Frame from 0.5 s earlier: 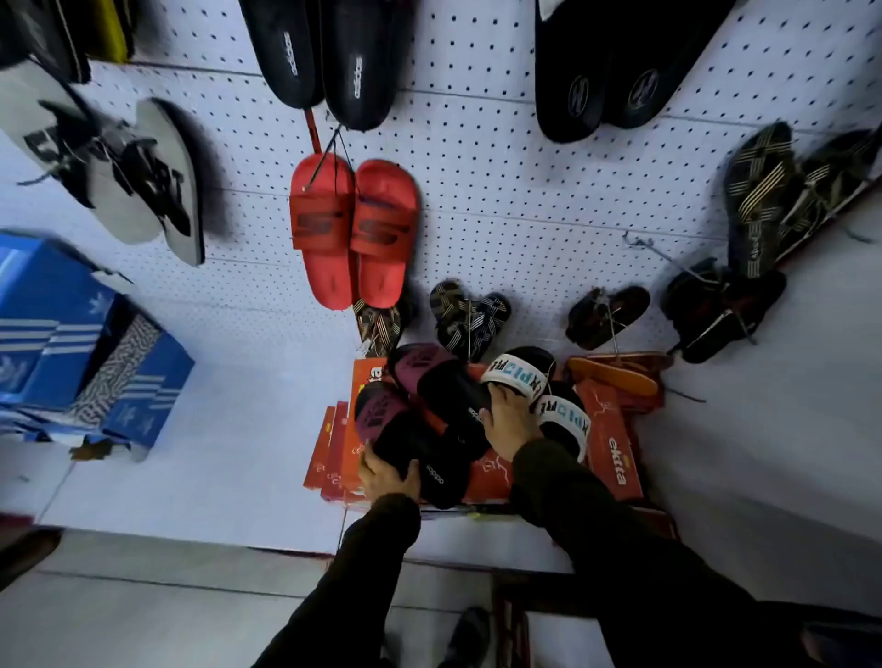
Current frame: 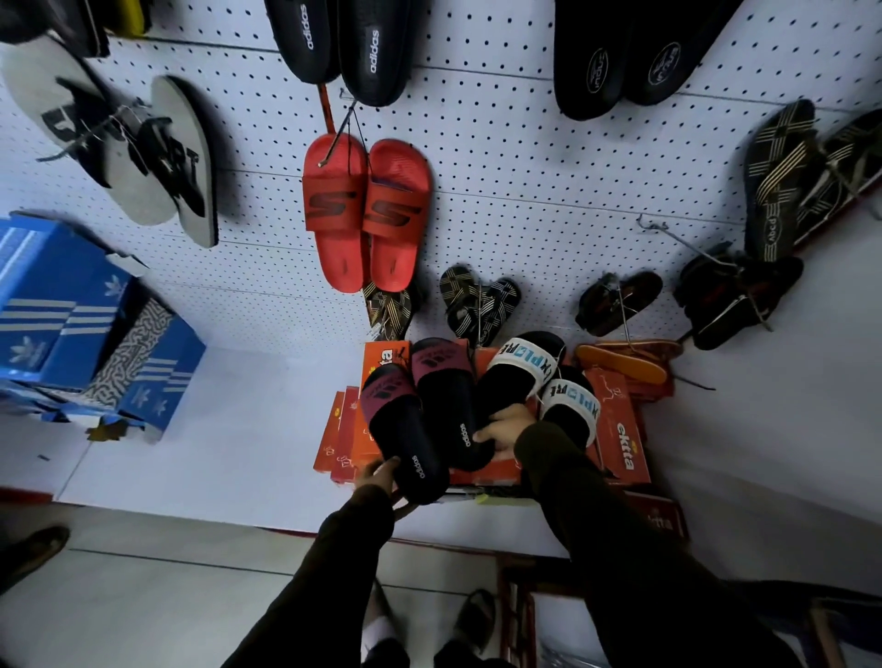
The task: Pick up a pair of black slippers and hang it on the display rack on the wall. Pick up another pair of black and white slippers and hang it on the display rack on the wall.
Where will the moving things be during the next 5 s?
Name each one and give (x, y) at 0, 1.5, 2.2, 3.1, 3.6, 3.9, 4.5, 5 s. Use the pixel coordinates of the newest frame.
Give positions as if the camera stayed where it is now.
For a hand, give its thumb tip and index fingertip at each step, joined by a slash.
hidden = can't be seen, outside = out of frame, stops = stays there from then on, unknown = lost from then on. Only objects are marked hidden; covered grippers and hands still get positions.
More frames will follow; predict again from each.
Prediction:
pair of black Adidas slides with maroon straps: (425, 413) outside outside outside stops
pair of black slides with white EXPLORE straps: (543, 391) (543, 391) (543, 391) (544, 406) (543, 405) (542, 408) (569, 356) (666, 151)
left hand: (404, 460)/(398, 457) outside (233, 83)/(198, 44) (469, 409)/(456, 379) (501, 416)/(475, 405) (506, 426)/(483, 421) (514, 401)/(504, 398) (556, 262)/(536, 244)
right hand: (473, 443)/(483, 428) outside (374, 122)/(401, 94) (560, 442)/(579, 432) (539, 472)/(550, 457) (538, 472)/(551, 457) (580, 427)/(596, 407) (667, 283)/(707, 245)

